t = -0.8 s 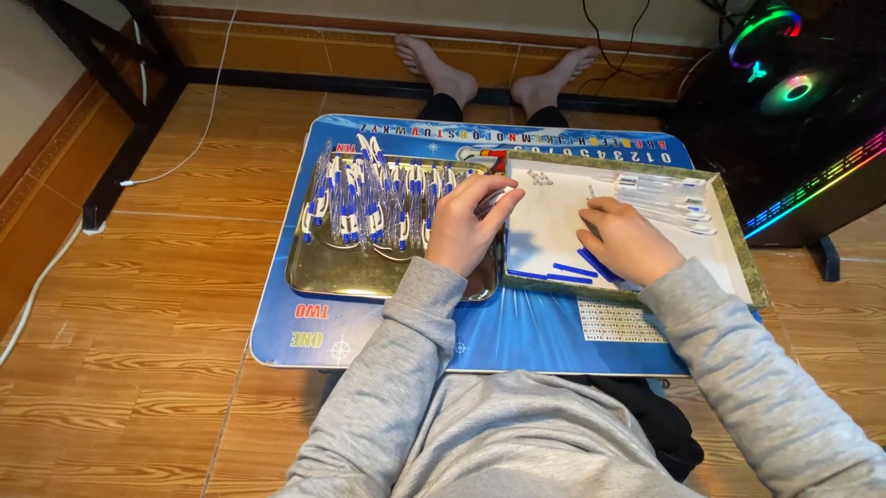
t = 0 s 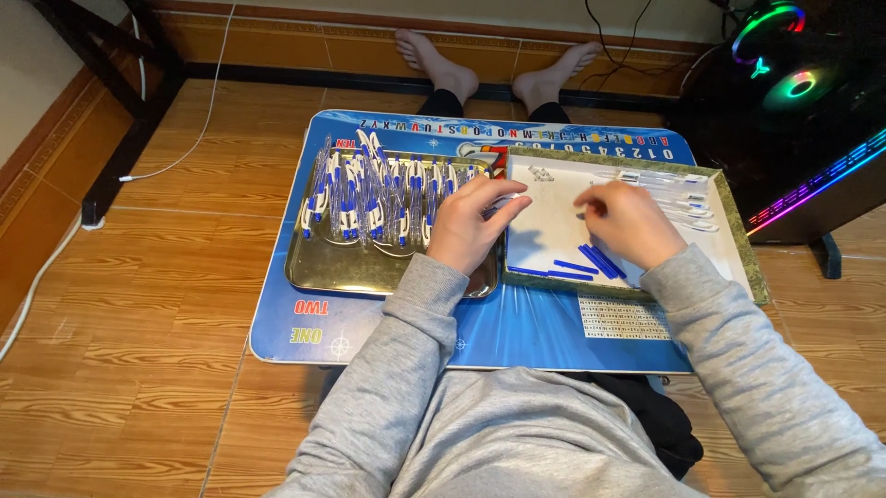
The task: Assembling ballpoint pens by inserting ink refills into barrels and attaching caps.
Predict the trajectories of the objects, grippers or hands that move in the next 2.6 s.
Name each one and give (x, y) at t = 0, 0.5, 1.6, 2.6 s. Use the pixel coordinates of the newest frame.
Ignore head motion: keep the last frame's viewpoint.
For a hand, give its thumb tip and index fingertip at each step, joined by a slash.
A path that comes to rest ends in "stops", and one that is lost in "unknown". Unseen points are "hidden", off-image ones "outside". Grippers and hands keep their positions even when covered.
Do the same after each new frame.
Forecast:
right hand: (589, 215)/(580, 207) (570, 167)/(568, 154) (566, 164)/(570, 147) (563, 173)/(569, 157)

